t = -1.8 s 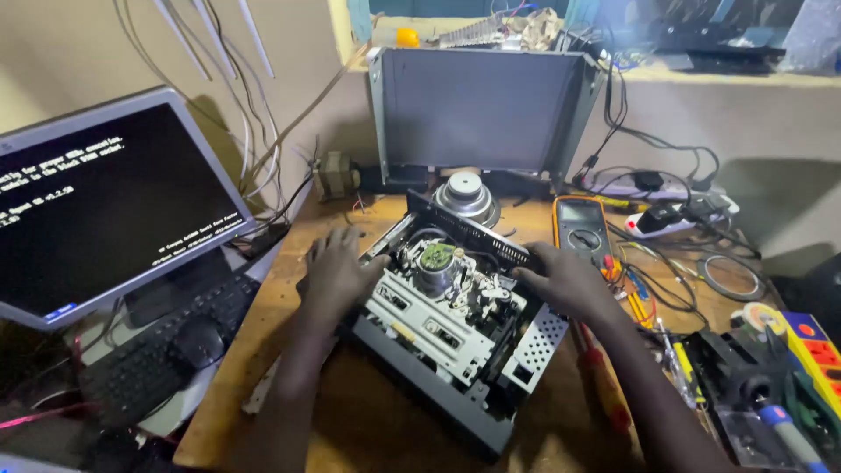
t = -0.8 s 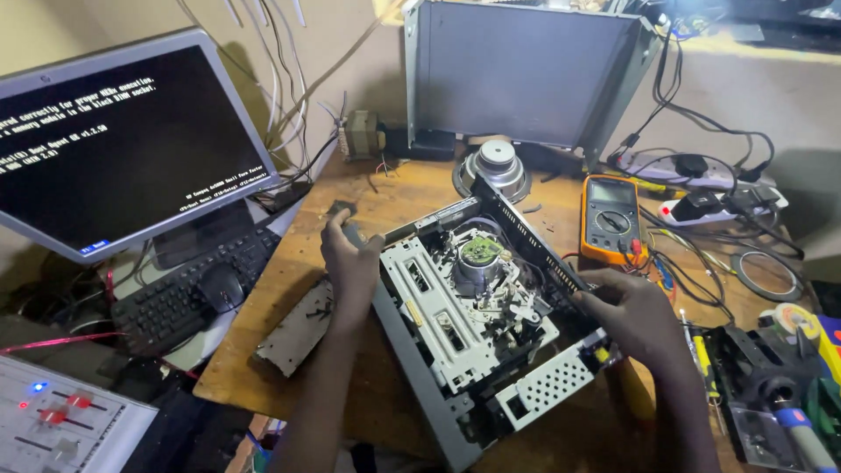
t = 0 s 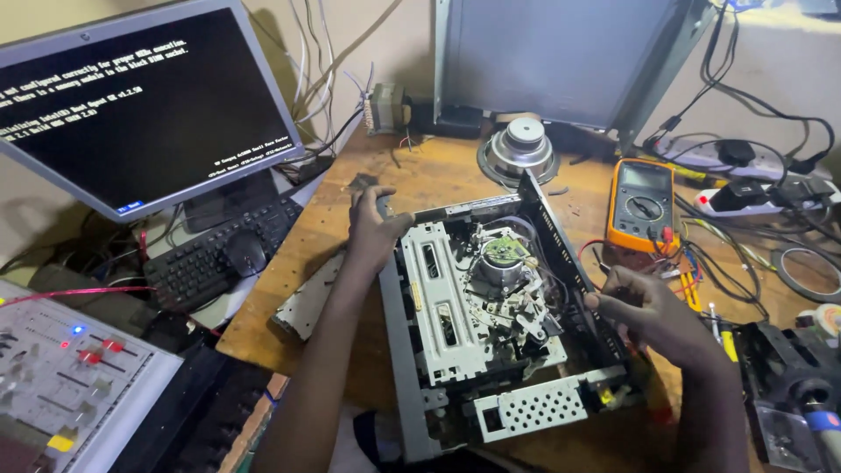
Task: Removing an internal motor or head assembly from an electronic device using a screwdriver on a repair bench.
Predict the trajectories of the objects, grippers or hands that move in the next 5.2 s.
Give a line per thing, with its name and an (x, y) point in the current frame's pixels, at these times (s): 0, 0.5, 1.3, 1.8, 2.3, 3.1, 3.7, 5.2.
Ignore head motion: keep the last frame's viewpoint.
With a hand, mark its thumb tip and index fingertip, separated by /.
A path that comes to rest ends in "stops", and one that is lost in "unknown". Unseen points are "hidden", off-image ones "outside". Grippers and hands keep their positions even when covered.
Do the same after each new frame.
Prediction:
open VCR chassis with tape mechanism: (502, 313) (502, 308) (479, 297) (478, 296) (481, 293) (483, 291) (490, 276) (476, 280)
shallow metal tray of screws: (310, 300) (310, 300) (310, 300) (310, 300) (310, 300) (310, 300) (310, 300) (312, 278)
left hand: (409, 219)/(396, 193) (430, 208)/(422, 179) (458, 191)/(460, 160) (465, 189)/(469, 155) (478, 182)/(455, 146) (420, 298)/(390, 252) (404, 244)/(409, 225) (332, 293)/(314, 251)
right hand: (588, 303)/(609, 313) (578, 269)/(585, 262) (574, 274)/(576, 267) (572, 266)/(576, 264) (574, 250)/(599, 244) (573, 219)/(601, 183) (603, 230)/(625, 210) (623, 238)/(617, 251)

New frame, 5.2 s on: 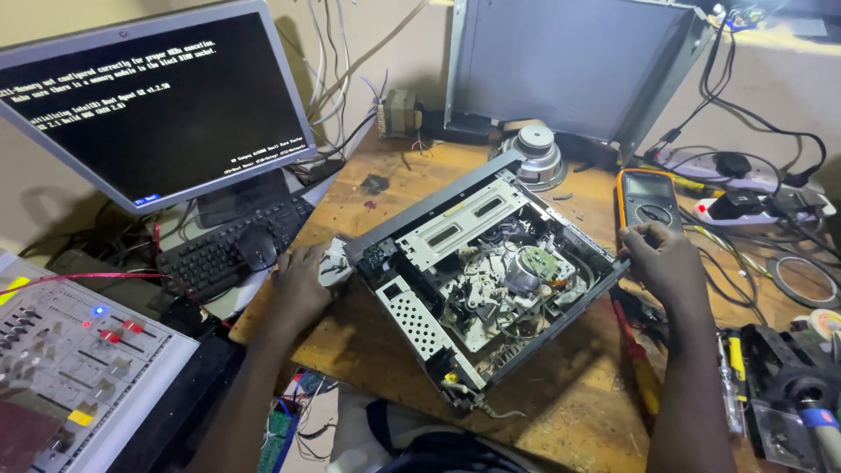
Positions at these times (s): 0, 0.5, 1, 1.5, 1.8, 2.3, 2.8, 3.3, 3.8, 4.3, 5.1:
open VCR chassis with tape mechanism: (484, 273) (483, 275) (482, 271) (484, 264) (485, 270) (490, 282) (493, 262) (490, 263) (489, 255) stops
shallow metal tray of screws: (326, 267) (323, 289) (320, 304) stops
left hand: (343, 284)/(327, 243) (344, 304)/(319, 267) (402, 264)/(340, 231) (397, 236)/(344, 206) (392, 244)/(347, 212) (399, 248)/(359, 205) (410, 213)/(395, 165) (482, 231)/(490, 184) (529, 308)/(546, 264) (525, 306)/(542, 264) (524, 303)/(541, 257)
right hand: (625, 235)/(619, 247) (627, 240)/(618, 254) (623, 235)/(619, 255) (619, 242)/(617, 257) (627, 246)/(623, 256) (639, 273)/(632, 276) (634, 295)/(618, 290) (583, 285)/(579, 277) (544, 296)/(548, 298) (552, 300)/(550, 297) (547, 290)/(542, 263)

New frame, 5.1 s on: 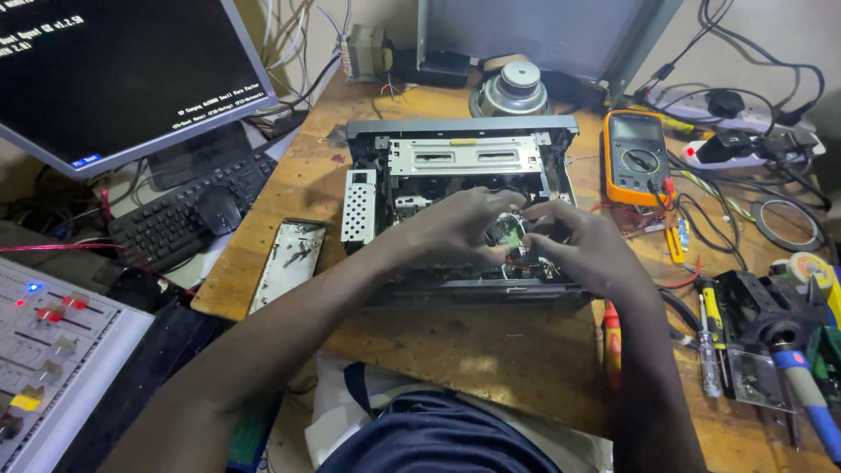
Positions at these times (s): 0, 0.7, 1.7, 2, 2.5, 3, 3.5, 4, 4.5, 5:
red and yellow screwdriver: (611, 328) (611, 328) (611, 328) (611, 328) (614, 325) (708, 244) (588, 159) (599, 171) (587, 176) (587, 204)
left hand: (504, 258)/(523, 209) (499, 200)/(505, 197) (472, 242)/(488, 218) (488, 271)/(478, 253) (477, 277)/(470, 266) (460, 271)/(474, 263) (508, 206)/(509, 185) (554, 232)/(564, 240) (561, 244)/(553, 223) (567, 246)/(559, 236)
right hand: (528, 244)/(523, 215) (540, 245)/(521, 214) (654, 194)/(645, 179) (681, 198)/(669, 183) (599, 362)/(629, 298) (726, 273)/(782, 267) (598, 166)/(626, 146) (598, 179)/(624, 146) (625, 167)/(605, 126) (616, 118)/(589, 179)

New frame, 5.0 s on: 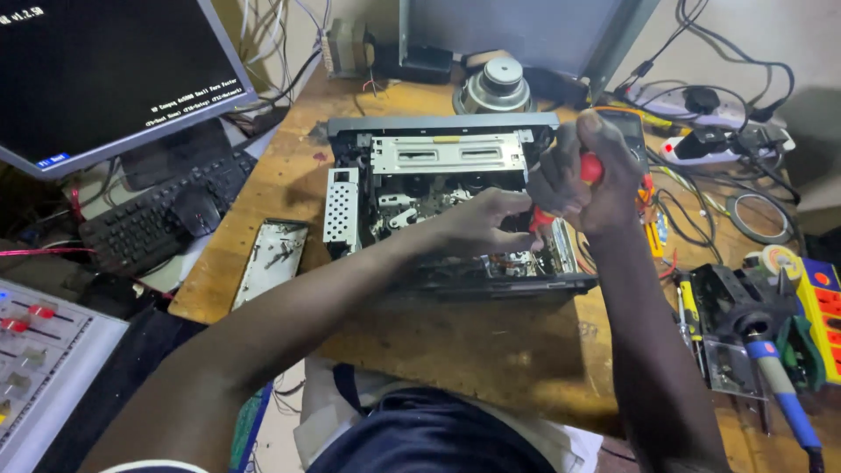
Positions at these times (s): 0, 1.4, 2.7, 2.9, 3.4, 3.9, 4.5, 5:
red and yellow screwdriver: (552, 208) (547, 203) (547, 196) (542, 187) (567, 192) (562, 189) (552, 197) (561, 196)
left hand: (545, 244)/(537, 234) (533, 239)/(535, 224) (537, 233)/(536, 226) (535, 233)/(522, 212) (544, 231)/(558, 229) (550, 241)/(553, 205) (545, 249)/(551, 217) (536, 237)/(557, 223)
right hand: (590, 116)/(566, 177) (540, 95)/(535, 152) (557, 126)/(568, 188) (532, 126)/(533, 163) (577, 195)/(549, 169) (562, 178)/(550, 154) (557, 194)/(551, 164) (562, 217)/(542, 155)

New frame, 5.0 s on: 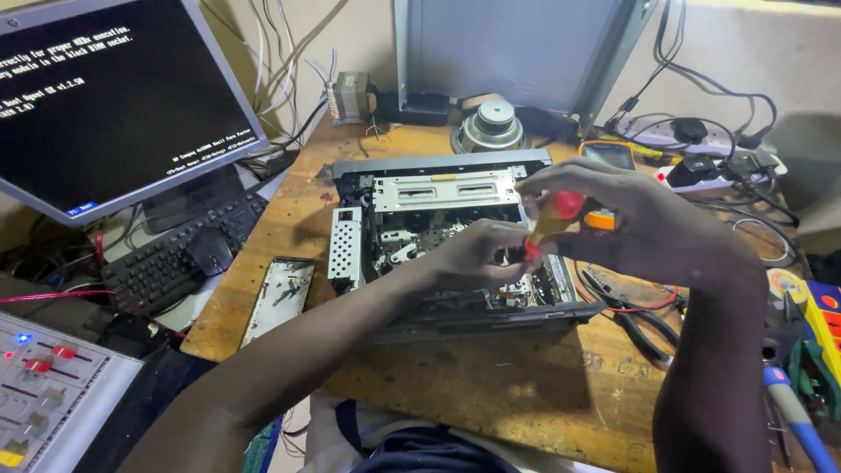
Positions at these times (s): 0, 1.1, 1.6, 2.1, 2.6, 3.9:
red and yellow screwdriver: (541, 234) (601, 218) (615, 207) (585, 205) (567, 208) (516, 171)
left hand: (531, 270)/(550, 256) (533, 278)/(531, 274) (505, 250)/(515, 252) (288, 264)/(295, 264) (289, 317)/(289, 299) (433, 233)/(452, 214)
right hand: (548, 252)/(525, 196) (612, 206)/(607, 170) (624, 196)/(635, 161) (592, 180)/(607, 154) (574, 180)/(588, 155) (519, 153)/(518, 127)

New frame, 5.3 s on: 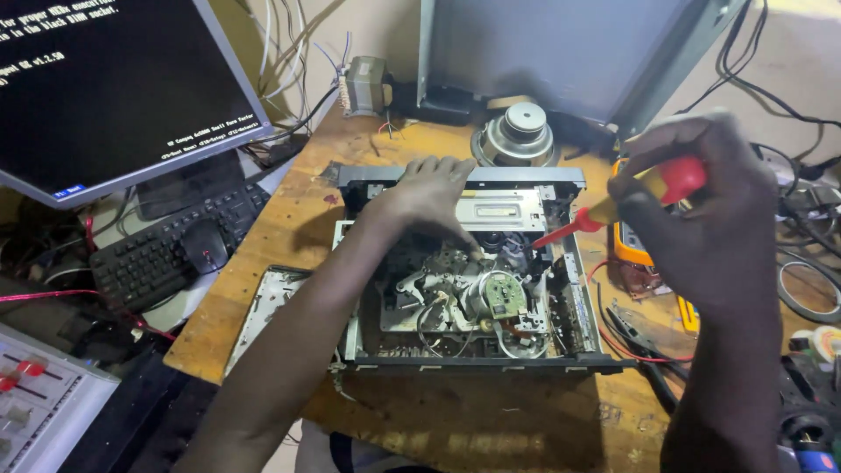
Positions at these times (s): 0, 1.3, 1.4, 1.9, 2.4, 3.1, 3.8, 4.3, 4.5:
red and yellow screwdriver: (603, 212) (555, 236) (554, 236) (543, 232) (526, 214) (520, 220) (536, 203) (521, 213) (535, 212)
left hand: (481, 254)/(476, 159) (478, 240)/(494, 139) (477, 241)/(493, 138) (478, 242)/(490, 143) (473, 239)/(483, 157) (553, 249)/(551, 193) (569, 240)/(576, 195) (561, 225)/(542, 208) (564, 235)/(561, 194)
right hand: (622, 183)/(642, 154) (564, 231)/(571, 212) (558, 228)/(572, 216) (536, 226)/(552, 211) (515, 209)/(516, 167) (517, 193)/(512, 159) (540, 185)/(532, 144) (518, 212)/(528, 161) (543, 190)/(543, 156)

